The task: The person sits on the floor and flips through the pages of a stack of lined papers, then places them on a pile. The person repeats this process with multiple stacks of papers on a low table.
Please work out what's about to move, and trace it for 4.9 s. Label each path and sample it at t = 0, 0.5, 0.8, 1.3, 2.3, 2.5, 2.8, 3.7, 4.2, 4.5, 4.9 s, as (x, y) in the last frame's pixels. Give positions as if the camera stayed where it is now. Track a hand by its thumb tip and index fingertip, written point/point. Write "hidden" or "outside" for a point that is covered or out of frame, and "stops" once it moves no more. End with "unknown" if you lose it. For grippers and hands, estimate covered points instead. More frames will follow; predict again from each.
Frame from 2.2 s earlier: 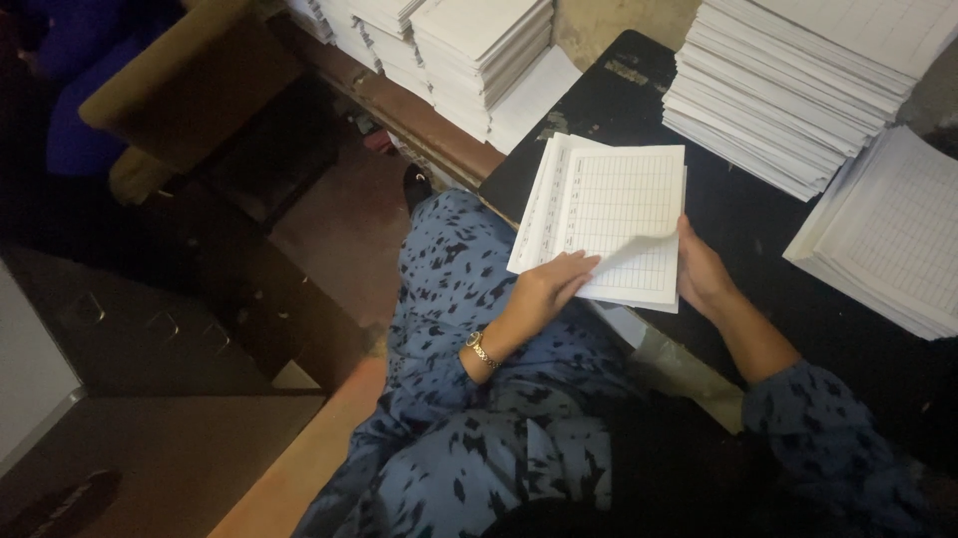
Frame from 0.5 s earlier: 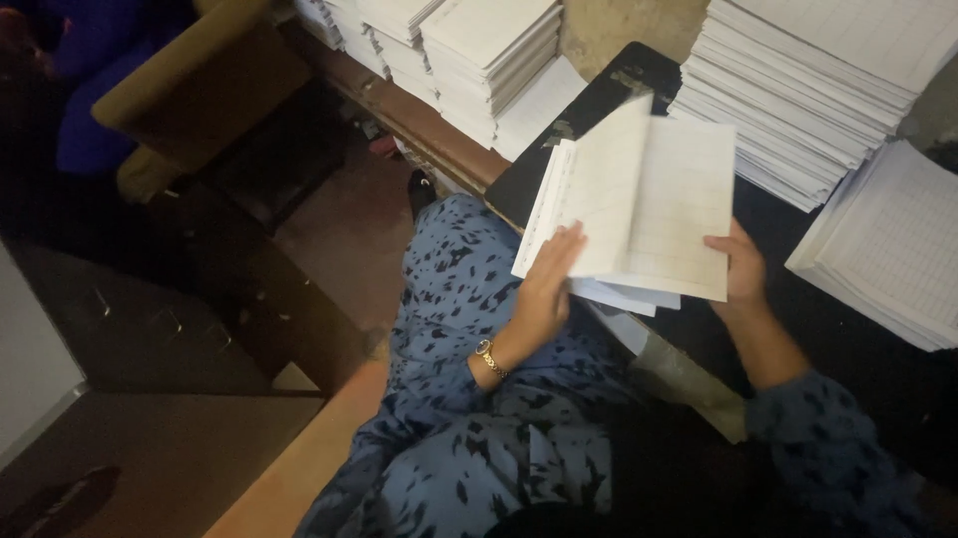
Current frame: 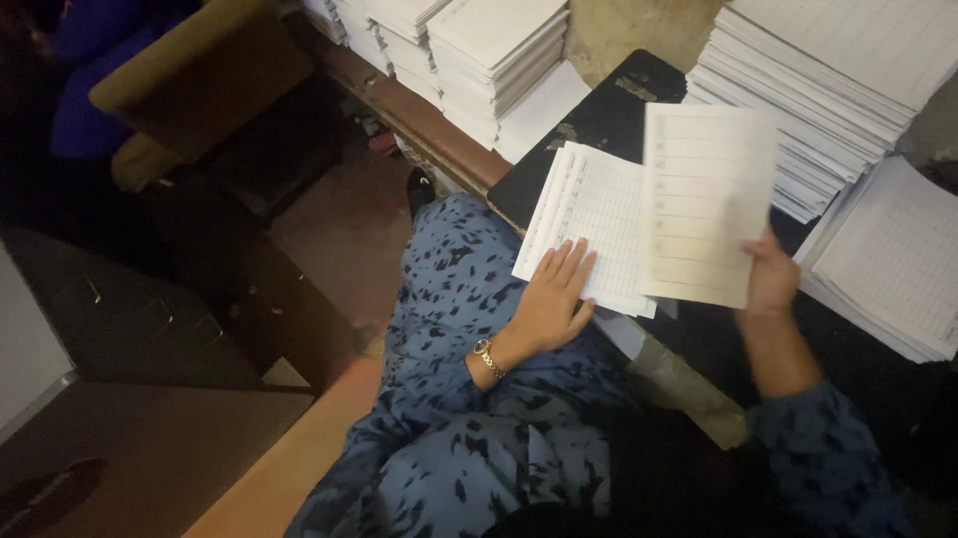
bundle of white lined sheets: (636, 224) (616, 234) (617, 235) (616, 231) (624, 230) (618, 231) stops
left hand: (589, 300)/(593, 251) (610, 315)/(614, 272) (607, 307)/(610, 278) (584, 284)/(602, 247) (570, 276)/(577, 236) (585, 281)/(590, 247) (609, 314)/(609, 269) (598, 285)/(605, 269) (603, 285)/(604, 283) (604, 282)/(600, 277) (592, 276)/(577, 258)
right hand: (742, 246)/(739, 200) (661, 257)/(667, 223) (665, 251)/(666, 225) (680, 237)/(658, 226) (678, 249)/(680, 215) (660, 255)/(660, 226) (655, 258)/(656, 232) (671, 239)/(656, 232) (702, 228)/(649, 230) (703, 228)/(650, 231) (667, 245)/(652, 235)

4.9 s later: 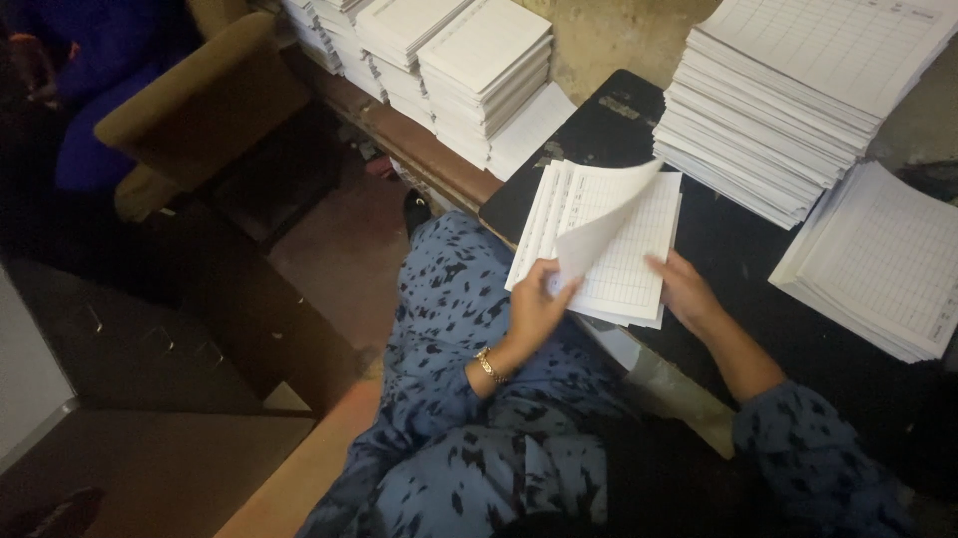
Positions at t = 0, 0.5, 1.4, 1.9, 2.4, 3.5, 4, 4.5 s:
left hand: (580, 286)/(565, 269) (555, 287)/(570, 248) (601, 321)/(598, 276) (597, 318)/(597, 280) (597, 305)/(599, 284) (556, 290)/(571, 249) (571, 302)/(576, 253) (603, 316)/(599, 279)
right hand: (653, 254)/(639, 245) (749, 242)/(738, 211) (651, 260)/(648, 242) (661, 247)/(647, 243) (668, 239)/(644, 244) (707, 246)/(704, 223) (667, 254)/(669, 238) (664, 247)/(653, 240)

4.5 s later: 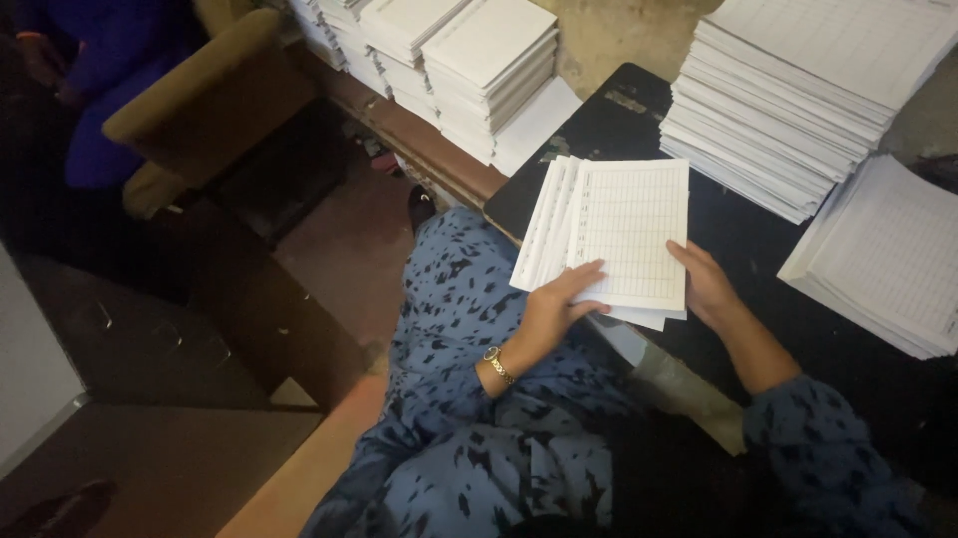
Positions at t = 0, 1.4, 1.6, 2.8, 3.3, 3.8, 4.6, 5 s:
left hand: (608, 311)/(605, 273) (595, 289)/(597, 278) (602, 294)/(606, 273) (559, 276)/(573, 259) (581, 304)/(594, 259) (616, 316)/(614, 276) (594, 292)/(593, 288) (590, 284)/(578, 282)
right hand: (670, 242)/(659, 235) (695, 231)/(657, 228) (661, 254)/(654, 240) (682, 250)/(684, 227) (693, 251)/(690, 228) (656, 259)/(654, 234) (688, 229)/(646, 236) (681, 234)/(650, 237)

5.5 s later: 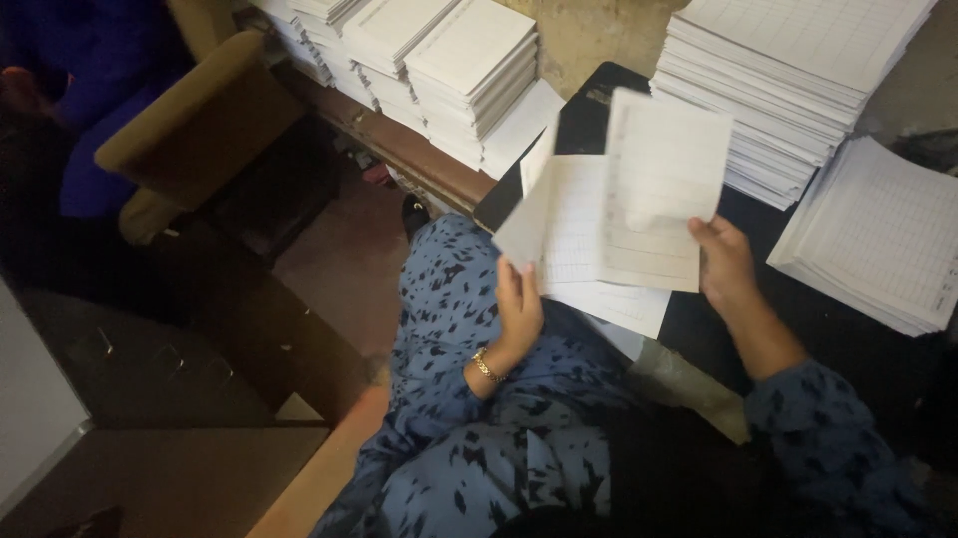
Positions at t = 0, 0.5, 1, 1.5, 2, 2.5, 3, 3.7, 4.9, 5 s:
bundle of white lined sheets: (606, 232) (612, 233) (606, 245) (586, 260) (566, 260) (666, 190) (665, 222) (657, 212) stops
left hand: (530, 267)/(525, 247) (550, 267)/(562, 249) (552, 267)/(514, 227) (544, 251)/(528, 262) (555, 264)/(535, 257) (596, 217)/(574, 184) (628, 262)/(576, 154) (614, 228)/(580, 159) (621, 250)/(565, 154) (612, 250)/(568, 153)
right hand: (688, 219)/(691, 214) (671, 235)/(688, 211) (642, 255)/(679, 221) (606, 281)/(638, 227) (615, 271)/(656, 213) (699, 214)/(725, 201) (687, 247)/(744, 176) (695, 233)/(730, 202) (700, 237)/(714, 210) (700, 237)/(714, 212)

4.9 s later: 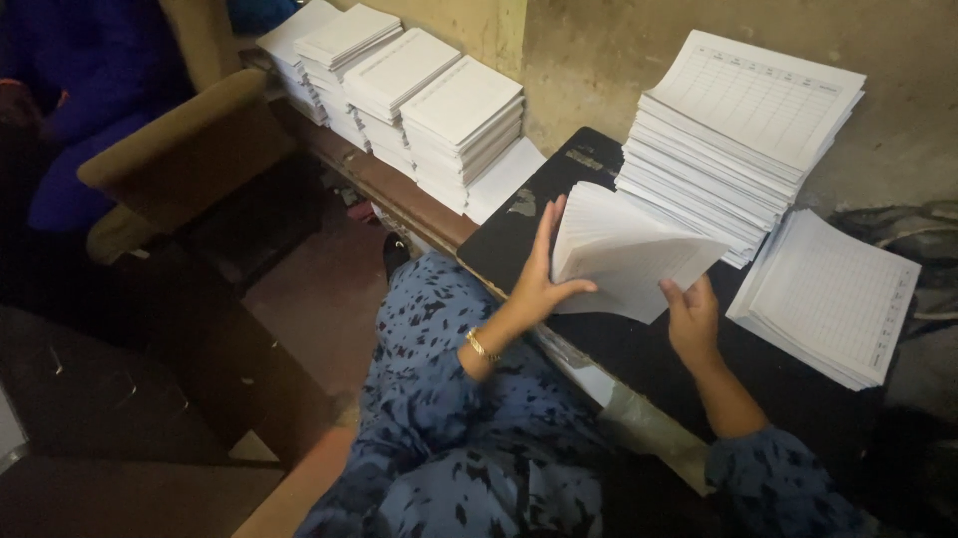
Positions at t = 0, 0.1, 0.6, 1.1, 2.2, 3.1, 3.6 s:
bundle of white lined sheets: (629, 259) (629, 257) (626, 262) (628, 269) (565, 273) (491, 287) (528, 319)
left hand: (600, 289)/(551, 199) (590, 289)/(554, 199) (568, 273)/(563, 240) (567, 265)/(561, 254) (565, 265)/(561, 270) (503, 271)/(505, 283) (566, 317)/(556, 334)
right hand: (669, 284)/(682, 260) (669, 284)/(682, 261) (670, 281)/(681, 263) (673, 282)/(683, 262) (567, 274)/(577, 259) (624, 321)/(641, 273) (597, 335)/(588, 329)

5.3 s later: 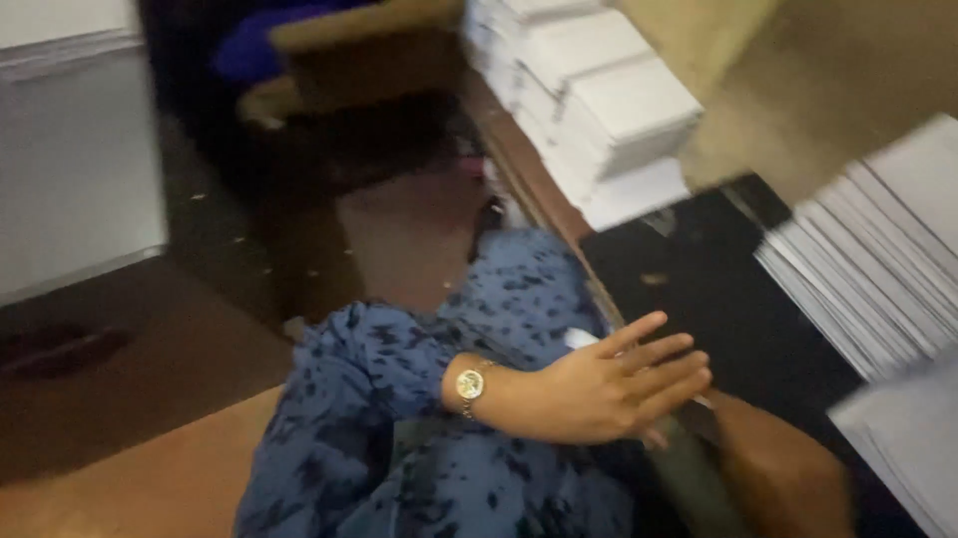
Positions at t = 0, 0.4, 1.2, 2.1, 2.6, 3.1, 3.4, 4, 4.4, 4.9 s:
bundle of white lined sheets: (651, 374) (674, 410) (742, 323) (744, 305) (700, 324) (753, 301) outside outside outside outside
left hand: (662, 431)/(697, 374) (622, 388)/(630, 393) (639, 288)/(653, 224) (670, 296)/(671, 269) (636, 295)/(646, 277) (657, 253)/(671, 239) (650, 290)/(667, 285) (652, 311)/(667, 311) (650, 313)/(661, 316) (646, 313)/(658, 316)

